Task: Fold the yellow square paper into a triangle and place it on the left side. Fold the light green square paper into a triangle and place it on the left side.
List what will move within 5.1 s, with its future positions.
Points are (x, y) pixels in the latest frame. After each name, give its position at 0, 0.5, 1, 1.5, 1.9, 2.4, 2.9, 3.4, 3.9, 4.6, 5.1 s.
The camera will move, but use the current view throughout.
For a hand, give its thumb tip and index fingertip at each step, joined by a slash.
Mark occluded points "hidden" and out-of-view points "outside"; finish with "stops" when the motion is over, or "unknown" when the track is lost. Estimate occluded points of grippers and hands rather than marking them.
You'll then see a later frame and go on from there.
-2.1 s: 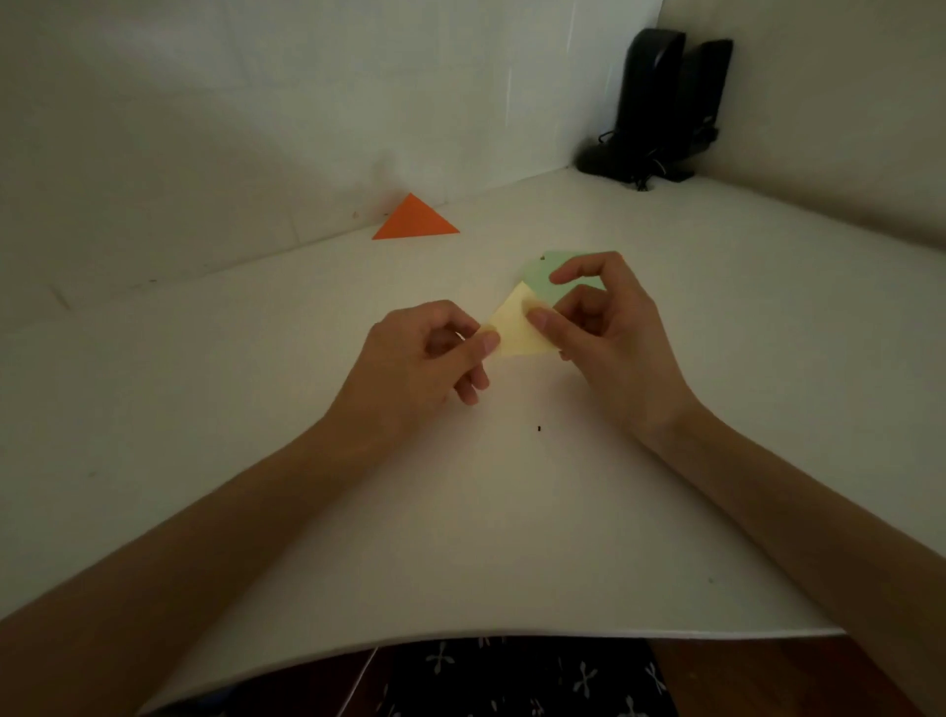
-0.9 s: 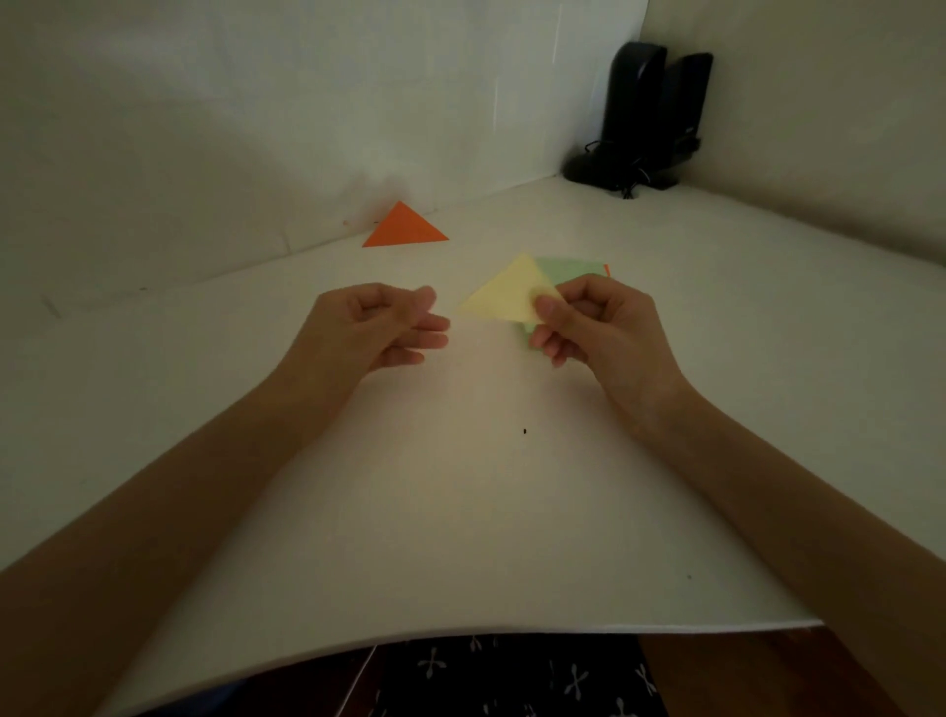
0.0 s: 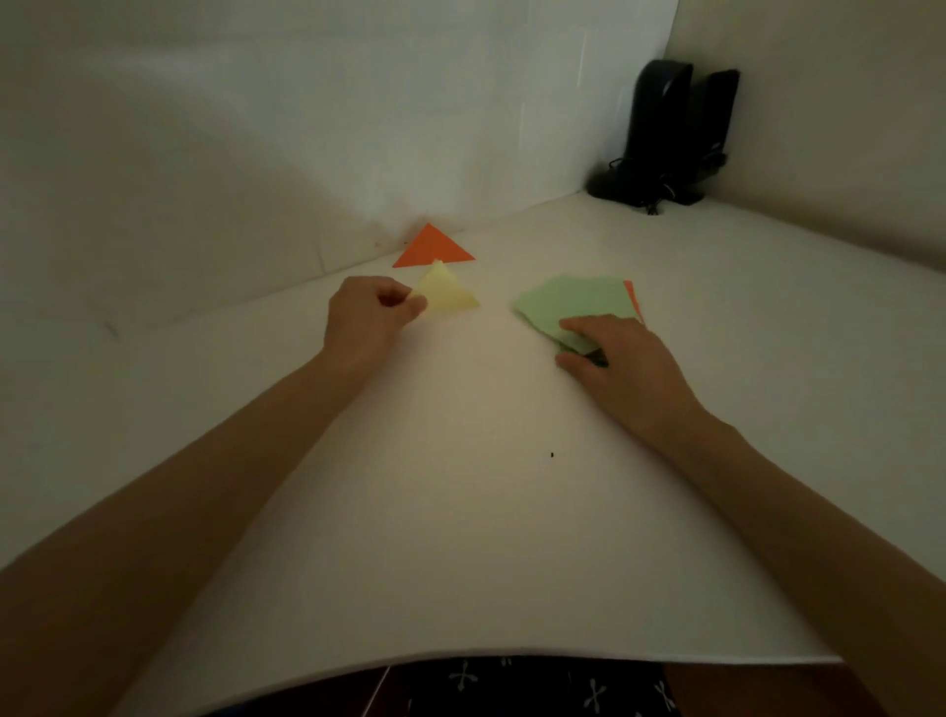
yellow paper triangle: (442, 291) (438, 251) (432, 257) stops
light green paper: (562, 309) (564, 305) (503, 309) (485, 308) (502, 310) (509, 318) (497, 380) (500, 377) (500, 360) stops
left hand: (424, 297)/(419, 298) (429, 260)/(397, 225) (496, 335)/(516, 322) (515, 341)/(525, 303) (553, 324)/(543, 300) (513, 322)/(517, 305) (525, 361)/(521, 347) (524, 354)/(520, 344) (515, 328)/(525, 324) (507, 329)/(516, 319) (502, 336)/(505, 325)
right hand: (559, 351)/(562, 316) (561, 338)/(556, 355) (529, 355)/(523, 345) (545, 342)/(537, 335) (548, 330)/(569, 344) (546, 337)/(561, 346) (530, 369)/(542, 375) (541, 353)/(551, 363) (545, 350)/(550, 349) (554, 346)/(549, 341) (554, 355)/(552, 354)

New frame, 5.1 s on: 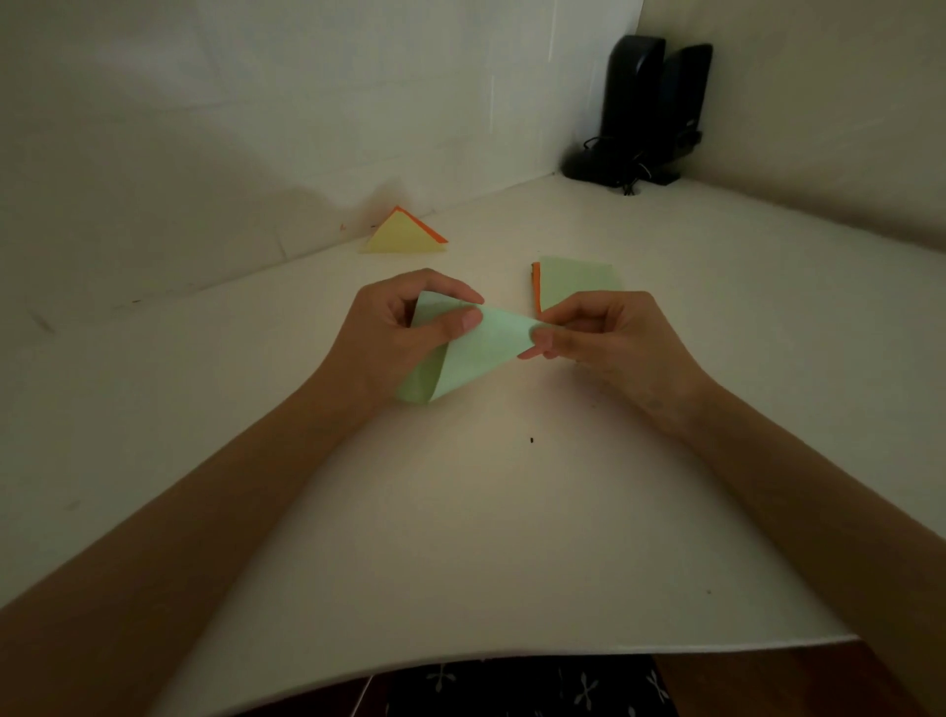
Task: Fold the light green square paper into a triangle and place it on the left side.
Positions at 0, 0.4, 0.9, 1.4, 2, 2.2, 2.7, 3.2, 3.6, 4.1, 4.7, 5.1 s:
light green paper: (467, 344) (489, 308) (473, 271) (494, 267) (508, 348) (521, 376) (495, 384) (505, 393) (508, 398) (530, 391) (532, 332) (523, 347)
left hand: (476, 316)/(478, 303) (464, 269)/(464, 273) (517, 322)/(529, 313) (453, 274)/(461, 282) (478, 308)/(487, 306) (501, 325)/(513, 336) (488, 315)/(506, 330) (504, 319)/(514, 335) (514, 324)/(518, 338) (505, 334)/(506, 343) (472, 319)/(479, 304) (454, 316)/(472, 310)
right hand: (531, 335)/(529, 333) (544, 313)/(550, 326) (532, 304)/(538, 313) (539, 304)/(547, 318) (522, 316)/(521, 314) (528, 318)/(530, 304) (526, 326)/(511, 321) (524, 321)/(512, 324) (514, 341)/(529, 345) (519, 330)/(529, 338) (537, 321)/(532, 300) (538, 329)/(520, 320)

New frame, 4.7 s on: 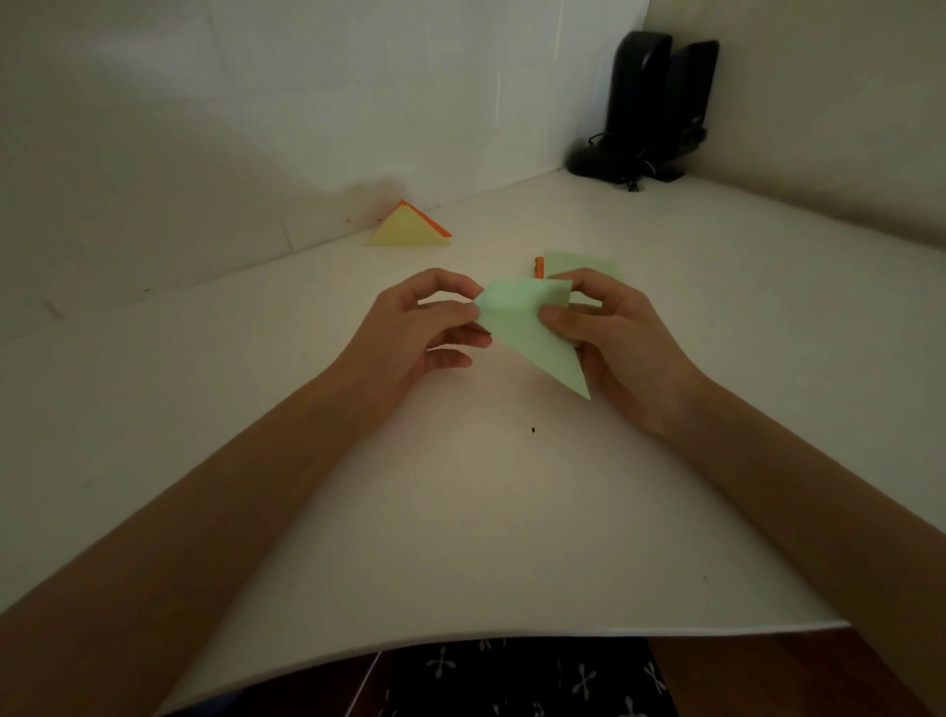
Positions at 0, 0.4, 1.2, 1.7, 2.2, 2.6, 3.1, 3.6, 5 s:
light green paper: (535, 324) (526, 339) (550, 371) (518, 343) (529, 349) (532, 343) (516, 360) (519, 351) (498, 297)
left hand: (476, 311)/(483, 296) (458, 307)/(476, 302) (498, 329)/(504, 326) (466, 299)/(475, 311) (505, 339)/(512, 304) (502, 346)/(521, 303) (481, 315)/(489, 299) (457, 306)/(473, 308) (449, 295)/(449, 294)
right hand: (540, 314)/(535, 293) (541, 321)/(524, 311) (521, 330)/(519, 335) (507, 355)/(503, 304) (539, 318)/(527, 323) (549, 314)/(527, 309) (544, 311)/(529, 320) (551, 332)/(516, 307) (553, 366)/(502, 309)

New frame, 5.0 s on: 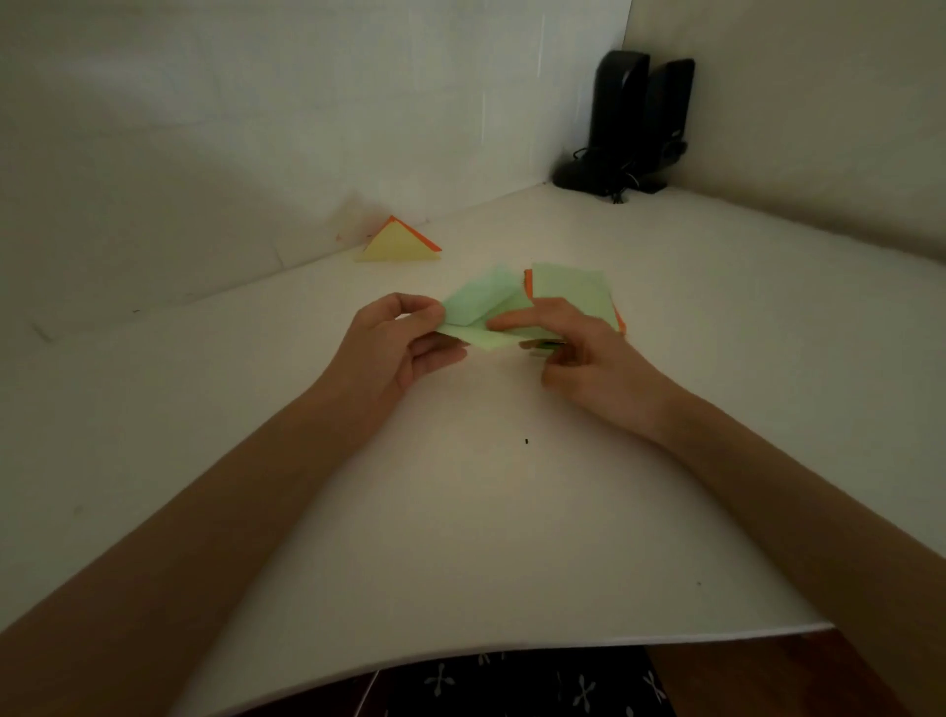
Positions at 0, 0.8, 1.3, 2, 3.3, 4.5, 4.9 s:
yellow paper triangle: (395, 244) (395, 244) (395, 244) (395, 244) hidden (361, 272) hidden
light green paper: (488, 310) (510, 328) (511, 326) (509, 291) (421, 243) (391, 270) (388, 273)
light green paper: (573, 288) (573, 288) (573, 288) (573, 288) (545, 294) (592, 295) (592, 295)
left hand: (440, 309)/(440, 308) (485, 344)/(497, 335) (475, 325)/(474, 333) (466, 298)/(463, 310) (385, 254)/(402, 240) (376, 319)/(379, 284) (372, 264)/(371, 237)
right hand: (544, 377)/(492, 323) (511, 327)/(514, 304) (529, 318)/(541, 314) (541, 298)/(544, 321) (531, 327)/(530, 330) (390, 309)/(379, 280) (397, 257)/(385, 232)

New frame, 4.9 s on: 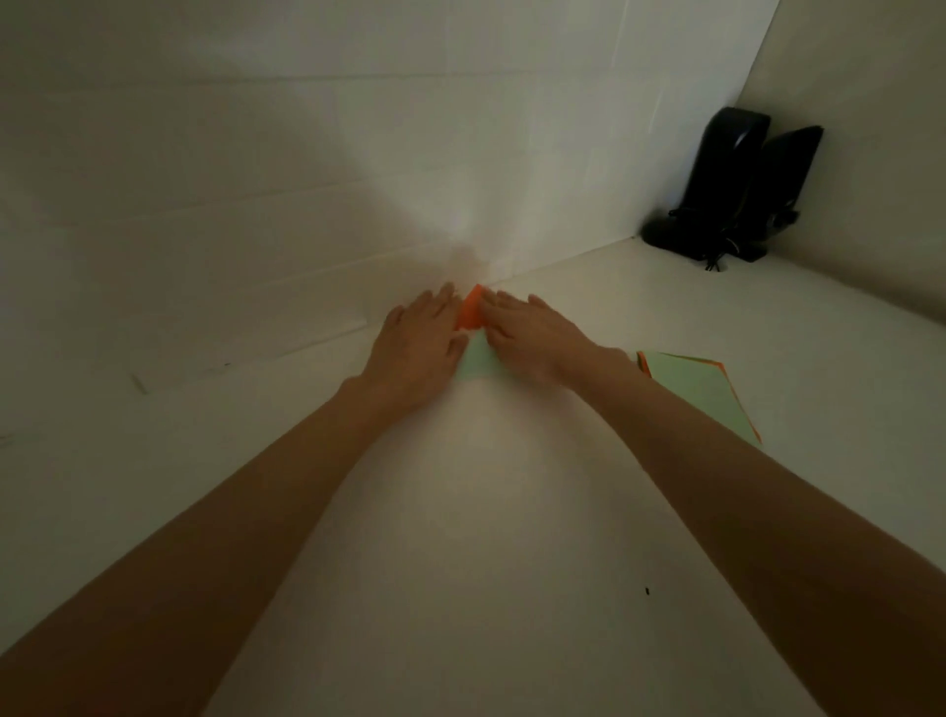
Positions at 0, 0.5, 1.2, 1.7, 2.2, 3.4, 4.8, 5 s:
light green paper: (699, 389) (699, 389) (611, 405) (576, 390) (575, 381) (582, 456) (571, 355) (571, 361)
left hand: (462, 329)/(461, 297) (460, 331)/(460, 307) (595, 400)/(598, 416) (571, 393)/(582, 367) (568, 417)/(575, 387) (616, 440)/(624, 434) (577, 398)/(585, 405) (553, 383)/(567, 390)
right hand: (489, 325)/(476, 293) (511, 313)/(524, 278) (638, 429)/(614, 391) (619, 460)/(599, 440) (635, 421)/(653, 439) (622, 444)/(622, 439) (633, 433)/(643, 433) (627, 440)/(637, 437)

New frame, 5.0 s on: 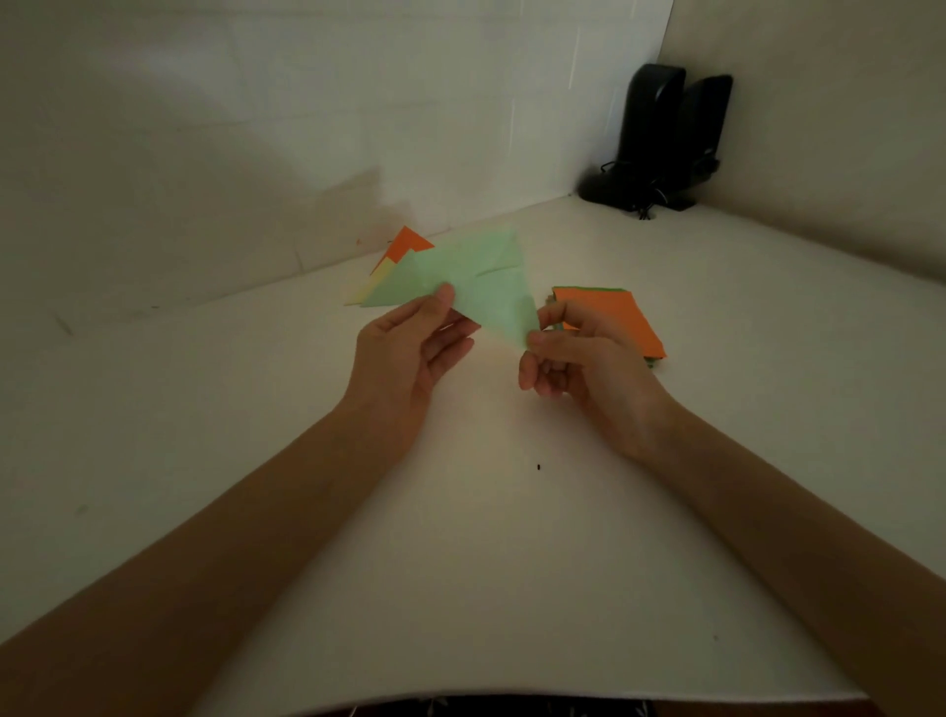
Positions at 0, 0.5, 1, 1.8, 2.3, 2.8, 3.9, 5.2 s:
light green paper: (480, 281) (513, 308) (510, 375) (492, 392) (486, 394) (501, 405) (539, 369) (548, 410)
left hand: (452, 289)/(462, 292) (468, 289)/(481, 300) (490, 327)/(505, 334) (496, 325)/(512, 334) (494, 322)/(504, 337) (513, 337)/(516, 353) (494, 342)/(490, 333) (502, 369)/(501, 363)
right hand: (527, 342)/(531, 334) (513, 338)/(509, 320) (526, 334)/(536, 327) (527, 334)/(511, 327) (524, 339)/(500, 337) (513, 347)/(516, 369) (524, 346)/(526, 327) (510, 364)/(510, 372)

